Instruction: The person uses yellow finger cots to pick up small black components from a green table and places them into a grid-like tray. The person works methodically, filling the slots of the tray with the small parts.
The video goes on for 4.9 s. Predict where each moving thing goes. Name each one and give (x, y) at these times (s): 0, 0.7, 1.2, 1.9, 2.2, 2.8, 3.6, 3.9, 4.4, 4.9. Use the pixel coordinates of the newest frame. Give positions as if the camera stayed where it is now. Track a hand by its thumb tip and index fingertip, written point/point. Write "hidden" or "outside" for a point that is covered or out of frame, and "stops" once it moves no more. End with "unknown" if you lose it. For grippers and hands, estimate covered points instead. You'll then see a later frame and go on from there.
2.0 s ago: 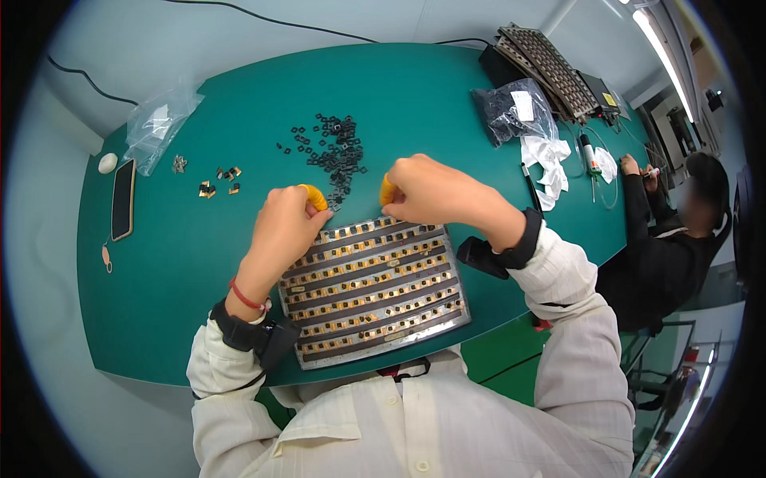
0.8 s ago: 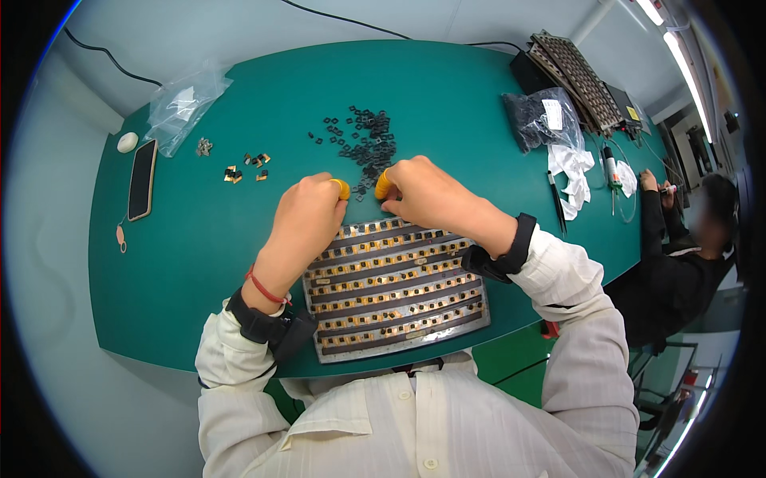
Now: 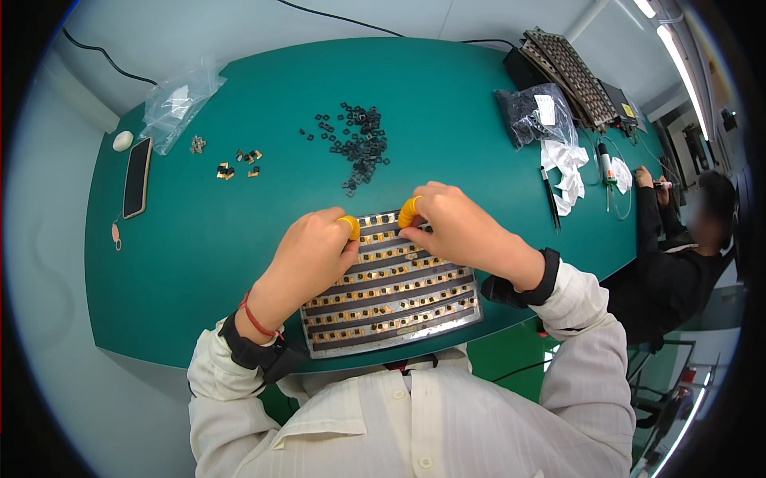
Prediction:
small black square component: (401, 231) (383, 250) hidden hidden hidden hidden hidden hidden hidden hidden
small black square component: hidden hidden hidden (327, 204) (325, 203) (326, 214) (363, 236) (365, 240) (366, 251) hidden
small black square component: hidden hidden hidden hidden (377, 187) (393, 183) (389, 196) (392, 209) (370, 240) (375, 251)
left hand: (353, 243)/(345, 238) (351, 224)/(334, 226) (349, 196)/(343, 190) (324, 207)/(314, 203) (321, 208)/(315, 201) (324, 217)/(317, 209) (362, 237)/(353, 231) (367, 242)/(350, 240) (367, 256)/(342, 263) (339, 190)/(333, 180)
right hand: (403, 233)/(409, 221) (384, 256)/(412, 256) (397, 202)/(399, 193) (391, 178)/(391, 169) (384, 187)/(381, 178) (399, 182)/(396, 172) (393, 196)/(395, 186) (396, 210)/(399, 201) (377, 244)/(392, 240) (379, 255)/(406, 256)

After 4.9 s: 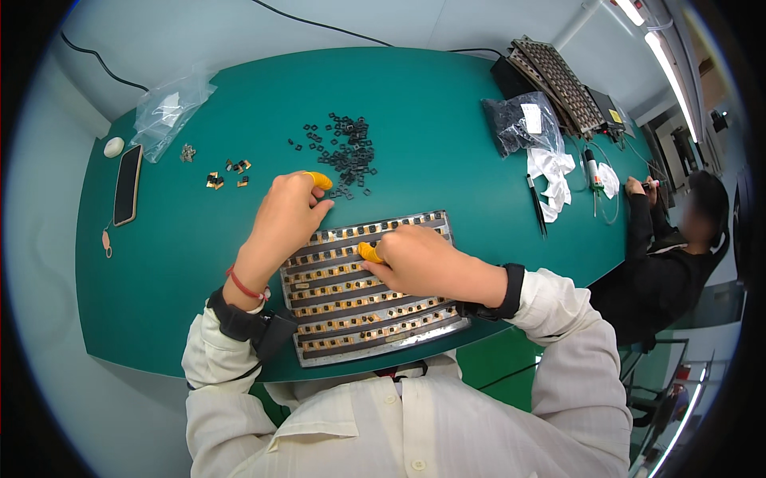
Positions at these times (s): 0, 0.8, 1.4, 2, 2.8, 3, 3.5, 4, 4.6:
small black square component: hidden (318, 209) (318, 210) (288, 268) (293, 293) (295, 287) hidden hidden hidden
small black square component: (366, 192) (372, 204) (374, 205) (394, 204) (439, 249) (439, 253) (436, 258) hidden hidden
left hand: (327, 199)/(321, 190) (314, 213)/(306, 209) (314, 212)/(307, 207) (284, 274)/(279, 264) (292, 300)/(266, 313) (294, 295)/(265, 307) (335, 235)/(330, 228) (353, 262)/(336, 263) (354, 263)/(345, 259)
right hand: (367, 265)/(393, 265) (375, 210)/(378, 196) (382, 206)/(384, 197) (401, 207)/(403, 196) (443, 253)/(445, 242) (443, 260)/(450, 253) (442, 264)/(459, 264) (459, 228)/(464, 223) (463, 217)/(465, 211)

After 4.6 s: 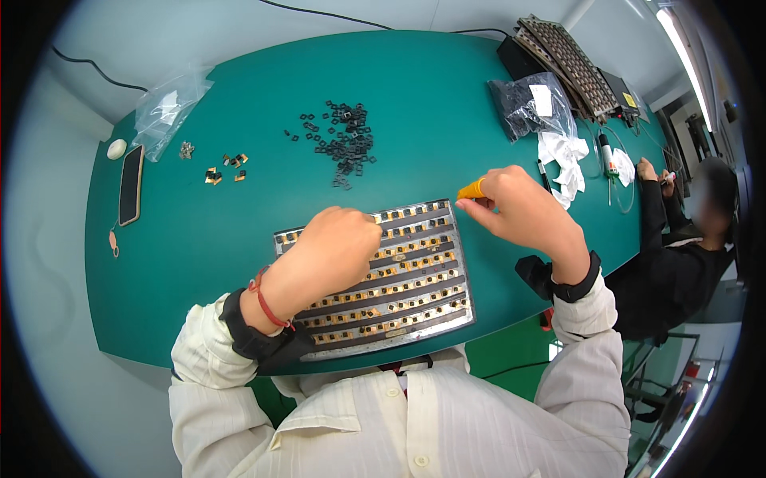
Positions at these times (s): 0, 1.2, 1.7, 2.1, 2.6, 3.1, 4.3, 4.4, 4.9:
small black square component: hidden hidden (329, 194) (333, 192) (302, 267) (300, 270) hidden hidden hidden
small black square component: hidden hidden (352, 193) (358, 195) (358, 192) (465, 227) (429, 249) hidden hidden
left hand: (355, 255)/(345, 251) (337, 201)/(322, 195) (316, 198)/(309, 186) (332, 194)/(316, 192) (300, 270)/(293, 262) (295, 275)/(289, 268) (329, 193)/(313, 185) (346, 187)/(329, 182) (306, 204)/(299, 196)
right hand: (468, 206)/(470, 199) (405, 194)/(409, 183) (356, 199)/(366, 187) (366, 196)/(368, 188) (365, 195)/(366, 185) (473, 230)/(473, 220) (431, 255)/(458, 253) (429, 235)/(441, 225) (361, 183)/(374, 171)

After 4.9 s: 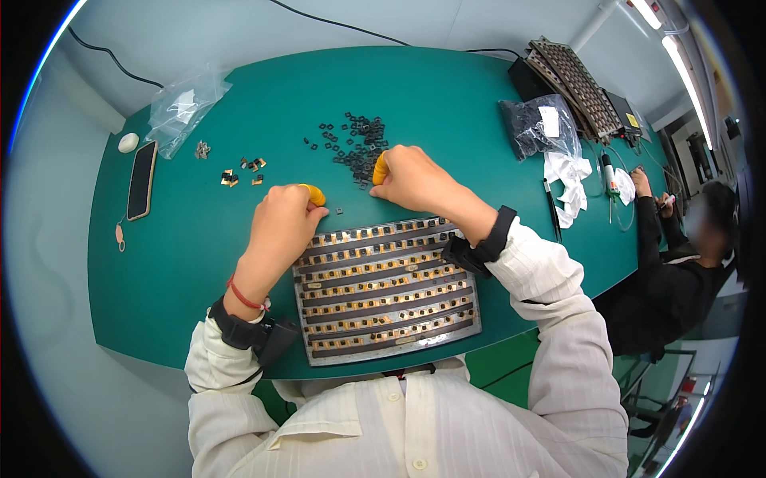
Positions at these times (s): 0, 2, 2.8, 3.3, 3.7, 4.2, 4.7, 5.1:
small black square component: (339, 210) (327, 287) hidden hidden hidden hidden hidden hidden
small black square component: (371, 188) (431, 256) hidden hidden hidden hidden hidden hidden
small black square component: hidden hidden (357, 189) (343, 204) (346, 204) (326, 259) (340, 279) (344, 284)
small black square component: hidden hidden hidden (387, 200) (386, 198) (388, 197) (429, 260) (417, 267)
left hand: (321, 212)/(315, 204) (325, 297)/(289, 306) (355, 191)/(347, 186) (331, 207)/(328, 192) (341, 205)/(336, 199) (321, 264)/(315, 255) (339, 284)/(320, 291) (350, 291)/(317, 299)
right hand: (375, 195)/(388, 184) (436, 263)/(444, 255) (408, 184)/(410, 171) (393, 200)/(396, 194) (402, 193)/(401, 182) (395, 199)/(396, 190) (437, 263)/(439, 255) (419, 271)/(438, 277)

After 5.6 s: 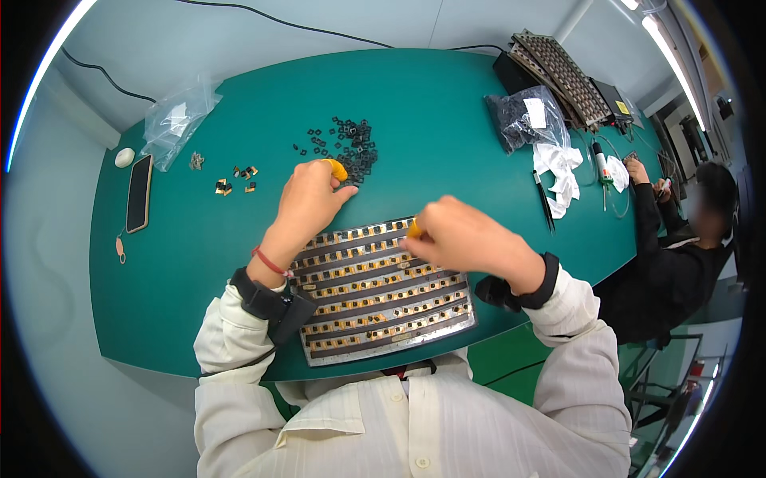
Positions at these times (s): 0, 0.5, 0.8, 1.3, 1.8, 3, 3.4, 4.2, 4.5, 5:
small black square component: hidden (333, 209) (333, 209) (335, 214) (344, 272) hidden hidden hidden hidden hidden
small black square component: hidden (355, 186) (358, 211) (357, 213) (391, 227) hidden hidden hidden hidden hidden
left hand: (348, 189)/(336, 175) (315, 213)/(307, 204) (319, 215)/(315, 204) (333, 215)/(325, 208) (342, 275)/(336, 268) (368, 192)/(357, 172) (327, 211)/(332, 197) (329, 223)/(324, 215) (332, 217)/(325, 207) (336, 209)/(328, 203)
right hand: (410, 242)/(425, 239) (359, 189)/(366, 183) (373, 204)/(369, 193) (362, 210)/(363, 201) (400, 230)/(404, 222) (411, 229)/(418, 222) (393, 155)/(398, 152) (371, 213)/(380, 199) (382, 213)/(387, 205) (383, 210)/(385, 199)

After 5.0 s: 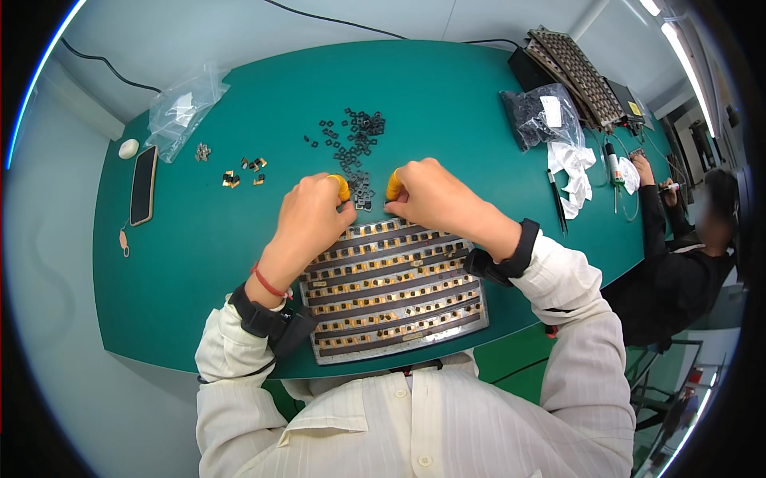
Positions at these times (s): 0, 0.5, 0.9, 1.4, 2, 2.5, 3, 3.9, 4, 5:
small black square component: (349, 201) (357, 266) (366, 278) hidden hidden hidden hidden hidden hidden hidden
small black square component: (387, 204) (391, 202) (407, 257) (403, 275) hidden hidden hidden hidden hidden hidden
small black square component: hidden hidden hidden hidden hidden (345, 205) (352, 208) (376, 261) (375, 262) hidden
small black square component: hidden hidden hidden hidden hidden (388, 202) (391, 203) (400, 258) (396, 259) hidden
left hand: (346, 203)/(338, 197) (355, 269)/(349, 260) (360, 282)/(351, 277) (370, 279)/(353, 281) (357, 215)/(344, 210) (343, 213)/(337, 199) (351, 210)/(342, 202) (377, 264)/(366, 262) (377, 266)/(363, 263) (371, 249)/(353, 247)
right hand: (394, 205)/(397, 194) (396, 202)/(396, 193) (415, 259)/(417, 249) (401, 285)/(424, 287) (397, 209)/(401, 196) (395, 204)/(394, 194) (403, 198)/(403, 192) (407, 263)/(414, 254) (401, 263)/(408, 254) (405, 279)/(416, 276)

